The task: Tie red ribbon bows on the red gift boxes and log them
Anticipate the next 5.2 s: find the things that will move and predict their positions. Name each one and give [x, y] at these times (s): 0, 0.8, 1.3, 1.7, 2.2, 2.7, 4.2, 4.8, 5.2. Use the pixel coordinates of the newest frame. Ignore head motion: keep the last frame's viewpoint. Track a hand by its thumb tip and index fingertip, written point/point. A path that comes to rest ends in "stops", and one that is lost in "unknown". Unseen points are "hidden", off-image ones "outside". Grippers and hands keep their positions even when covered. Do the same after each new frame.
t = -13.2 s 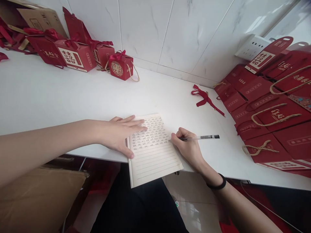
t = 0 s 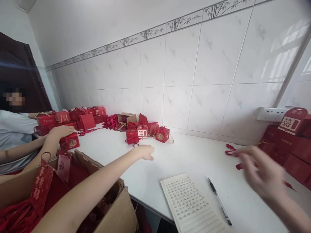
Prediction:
red petal-top gift box with ribbon bow: [132, 136] [137, 131] [139, 129] [169, 134] [176, 161] [182, 161] [179, 163] [183, 160] [181, 157]
left hand: [152, 160]/[153, 154] [134, 136]/[136, 131] [136, 129]/[135, 126] [159, 130]/[156, 129] [174, 160]/[173, 154] [174, 157]/[174, 152] [176, 150]/[175, 149] [174, 156]/[169, 156] [172, 158]/[164, 160]
right hand: [238, 156]/[234, 157] [208, 166]/[207, 172] [208, 165]/[208, 171] [203, 165]/[201, 170] [178, 168]/[186, 149] [184, 161]/[185, 151] [182, 163]/[188, 151] [191, 154]/[191, 156] [189, 157]/[191, 165]

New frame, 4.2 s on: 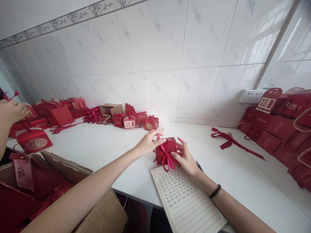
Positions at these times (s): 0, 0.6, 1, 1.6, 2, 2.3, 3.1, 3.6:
red petal-top gift box with ribbon bow: [166, 153] [171, 148] [168, 147] [170, 150] [170, 150] [170, 150] [171, 149] [166, 151]
left hand: [165, 139]/[163, 137] [163, 145]/[157, 145] [161, 147]/[153, 150] [161, 162]/[158, 165] [159, 160]/[156, 164] [156, 159]/[153, 162] [163, 147]/[158, 148] [158, 146]/[154, 148]
right hand: [171, 151]/[177, 138] [180, 141]/[180, 142] [178, 144]/[180, 152] [180, 142]/[182, 150] [182, 140]/[183, 148] [184, 139]/[185, 147] [184, 139]/[185, 146] [181, 142]/[182, 142]

